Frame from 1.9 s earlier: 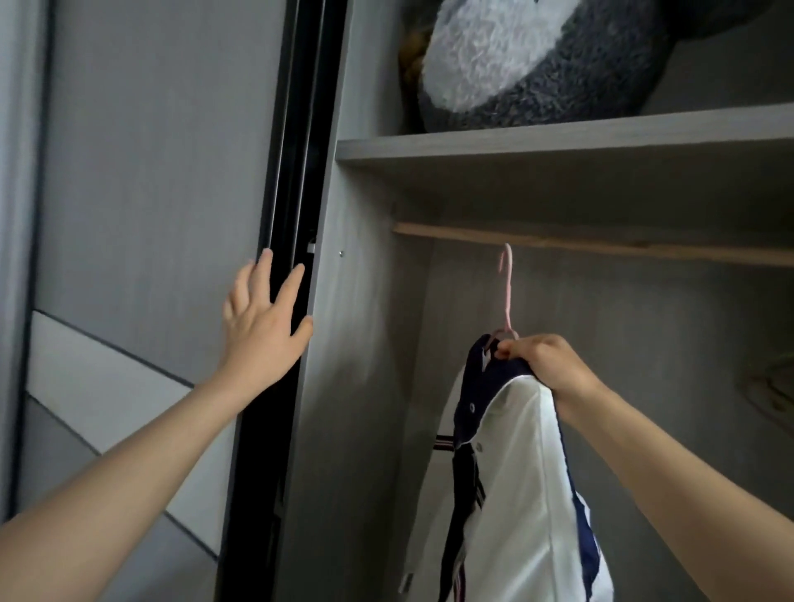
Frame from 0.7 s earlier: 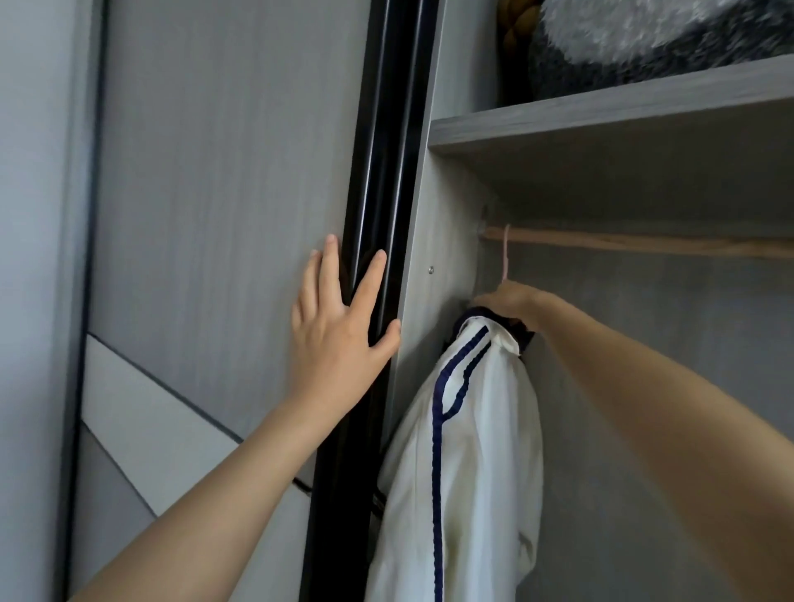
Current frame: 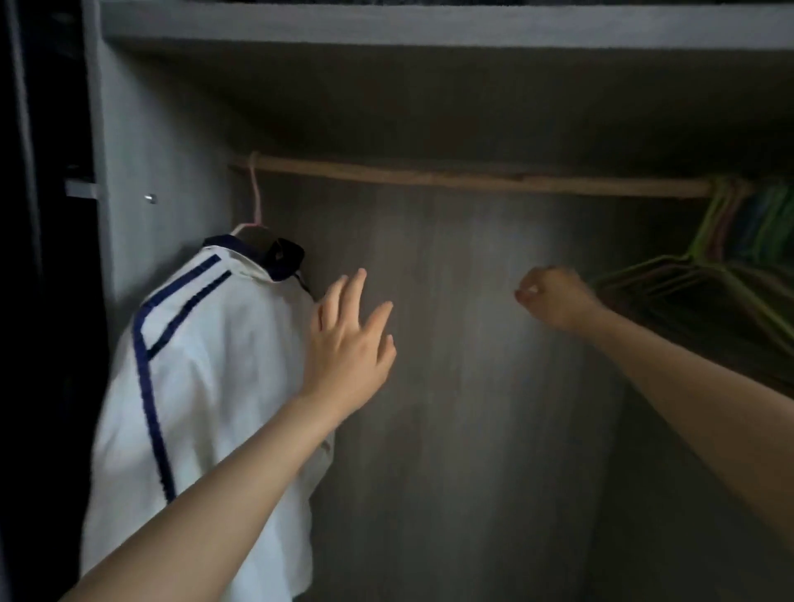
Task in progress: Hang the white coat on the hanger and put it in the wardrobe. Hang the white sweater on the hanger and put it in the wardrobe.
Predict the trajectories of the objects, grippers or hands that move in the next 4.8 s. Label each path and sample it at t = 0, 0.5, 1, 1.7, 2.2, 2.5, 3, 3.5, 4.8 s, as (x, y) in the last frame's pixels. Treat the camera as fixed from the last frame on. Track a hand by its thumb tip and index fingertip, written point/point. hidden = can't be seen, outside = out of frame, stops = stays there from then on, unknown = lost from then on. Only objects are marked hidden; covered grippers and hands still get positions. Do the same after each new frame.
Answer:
lime green hanger: (695, 267) (721, 282) (695, 238) (622, 508) hidden hidden hidden hidden hidden
left hand: (375, 346)/(376, 314) (539, 421)/(542, 382) (526, 386)/(527, 350) (567, 553)/(568, 492) outside unknown
right hand: (518, 288)/(525, 291) outside outside outside unknown

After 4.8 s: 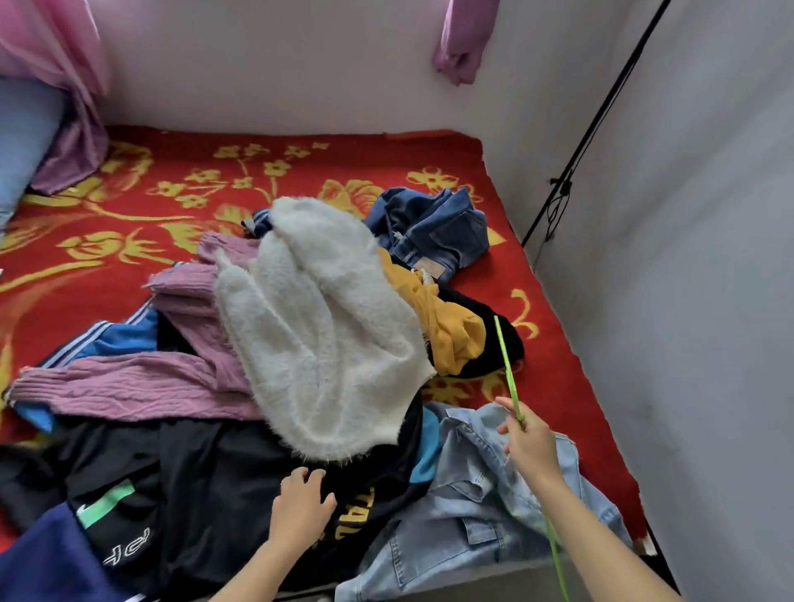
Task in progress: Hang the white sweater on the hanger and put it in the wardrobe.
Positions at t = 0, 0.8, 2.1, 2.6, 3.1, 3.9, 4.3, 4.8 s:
lime green hanger: (517, 410) (436, 333) (288, 80) (253, 149) (283, 297) (266, 316) (272, 281) (238, 297)
fluffy white sweater: (323, 329) (323, 329) (203, 254) (181, 350) (211, 437) (223, 450) (232, 442) (218, 450)
left hand: (333, 484)/(321, 459) (358, 477)/(360, 433) outside outside (83, 329)/(98, 337) (87, 364)/(85, 389) (99, 343)/(111, 355) (89, 337)/(106, 347)
right hand: (510, 412)/(495, 397) (416, 363)/(426, 340) (266, 74)/(279, 107) (238, 152)/(228, 178) (256, 294)/(268, 306) (236, 299)/(247, 312) (282, 285)/(250, 273) (243, 307)/(197, 305)

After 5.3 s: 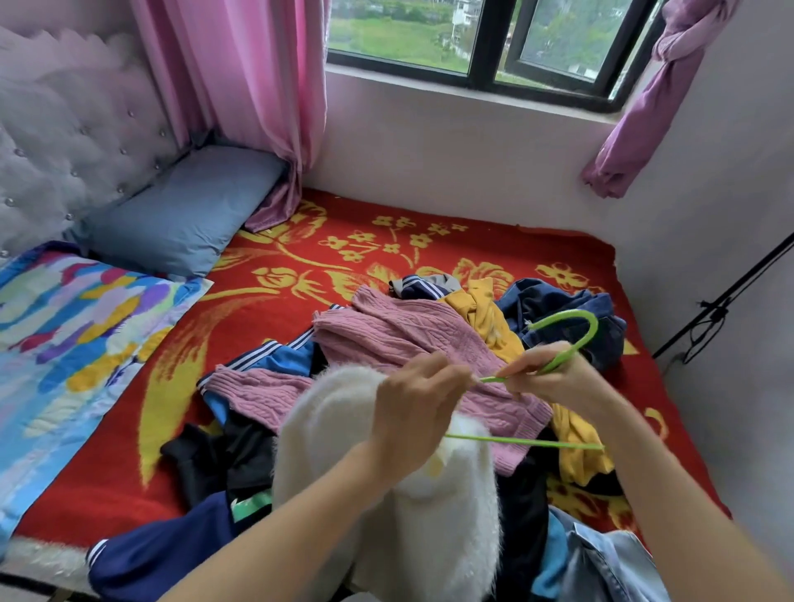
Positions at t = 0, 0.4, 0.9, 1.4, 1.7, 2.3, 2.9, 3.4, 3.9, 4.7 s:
lime green hanger: (515, 382) (540, 396) (541, 398) (531, 378) (543, 383) (557, 376) (548, 355) (478, 257) (473, 227) (341, 245)
fluffy white sweater: (397, 496) (388, 468) (384, 433) (389, 437) (385, 431) (399, 437) (408, 453) (389, 416) (395, 395) (370, 405)
left hand: (469, 366)/(462, 373) (374, 328)/(368, 308) (388, 287)/(408, 285) (387, 309)/(374, 265) (359, 323)/(357, 326) (379, 316)/(358, 322) (439, 343)/(406, 337) (360, 269)/(312, 273) (330, 253)/(325, 247) (211, 293)/(200, 295)
right hand: (505, 388)/(499, 383) (541, 401)/(532, 396) (544, 402)/(536, 399) (530, 379)/(524, 373) (545, 386)/(537, 383) (554, 376)/(554, 377) (490, 359)/(495, 357) (625, 332)/(606, 336) (466, 385)/(457, 354) (555, 380)/(574, 373)

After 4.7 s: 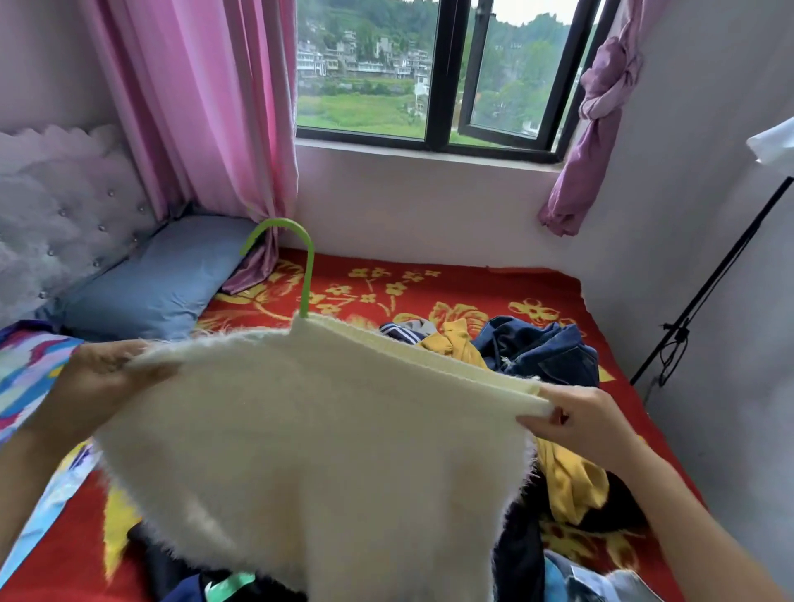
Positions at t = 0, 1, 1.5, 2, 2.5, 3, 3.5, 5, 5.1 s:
lime green hanger: (304, 304) (337, 248) (300, 203) (350, 203) (284, 274) outside hidden hidden hidden
fluffy white sweater: (335, 459) (322, 424) (306, 378) (336, 400) (273, 456) (95, 595) hidden hidden hidden
left hand: (176, 361)/(166, 364) (184, 308)/(171, 312) unknown
right hand: (510, 416)/(529, 407) (441, 286)/(436, 252) (488, 265)/(491, 275) (486, 270)/(527, 283) (416, 322)/(417, 306) (202, 386)/(249, 374) unknown

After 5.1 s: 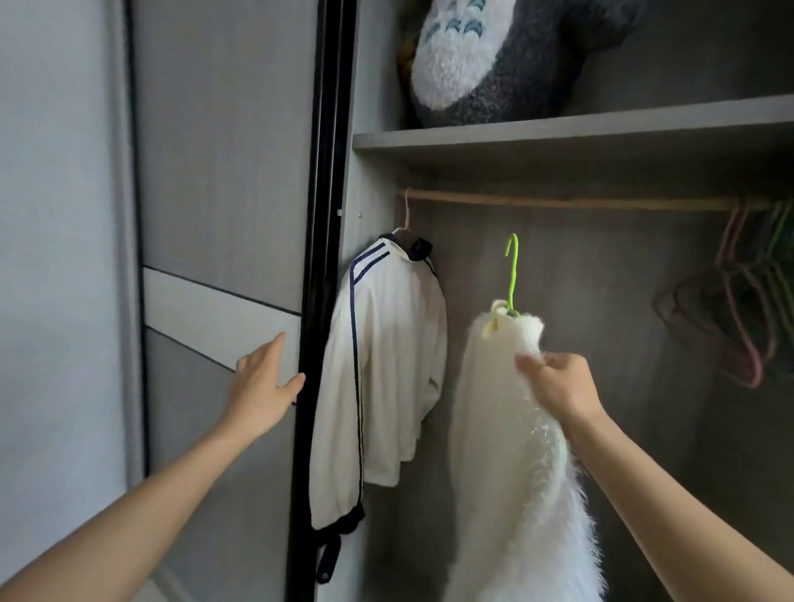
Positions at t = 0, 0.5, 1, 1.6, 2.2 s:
lime green hanger: (511, 302) (417, 214) (395, 206) (391, 222) (382, 223)
fluffy white sweater: (515, 465) (400, 317) (380, 312) (381, 321) (364, 334)
left hand: (298, 372)/(278, 332) (338, 256)/(325, 221) (338, 267)/(327, 229) (334, 262)/(323, 226) (375, 276)/(368, 255)
right hand: (513, 358)/(520, 370) (458, 253)/(456, 263) (425, 235)/(428, 239) (400, 245)/(409, 258) (466, 269)/(472, 292)

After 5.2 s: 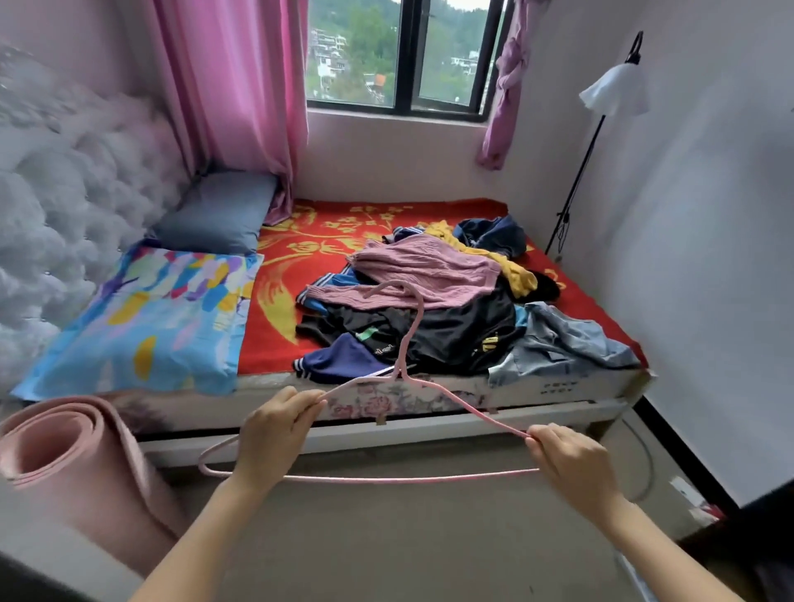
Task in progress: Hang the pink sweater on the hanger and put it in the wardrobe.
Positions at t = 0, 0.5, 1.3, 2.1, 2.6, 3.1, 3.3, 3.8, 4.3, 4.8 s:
pink hanger: (401, 385) (425, 339) (521, 315) (553, 282) (545, 259) (524, 249) (515, 249) (498, 264) (505, 268) (509, 259)
pink cable-knit sweater: (422, 273) (422, 273) (422, 273) (422, 273) (422, 273) (422, 273) (422, 273) (422, 273) (435, 275) (444, 269)
left hand: (325, 391)/(323, 397) (381, 318)/(377, 331) (413, 283)/(409, 274) (475, 283)/(467, 280) (468, 282)/(460, 281) (479, 290)/(469, 288) (480, 294)/(469, 288) (479, 307)/(466, 293) (467, 299)/(466, 304) (458, 298)/(459, 300)
right hand: (532, 421)/(531, 436) (425, 337)/(422, 342) (523, 313)/(517, 317) (557, 283)/(547, 283) (547, 266)/(543, 264) (532, 267)/(529, 259) (515, 254)/(511, 257) (492, 269)/(489, 266) (502, 276)/(499, 276) (502, 270)/(508, 265)

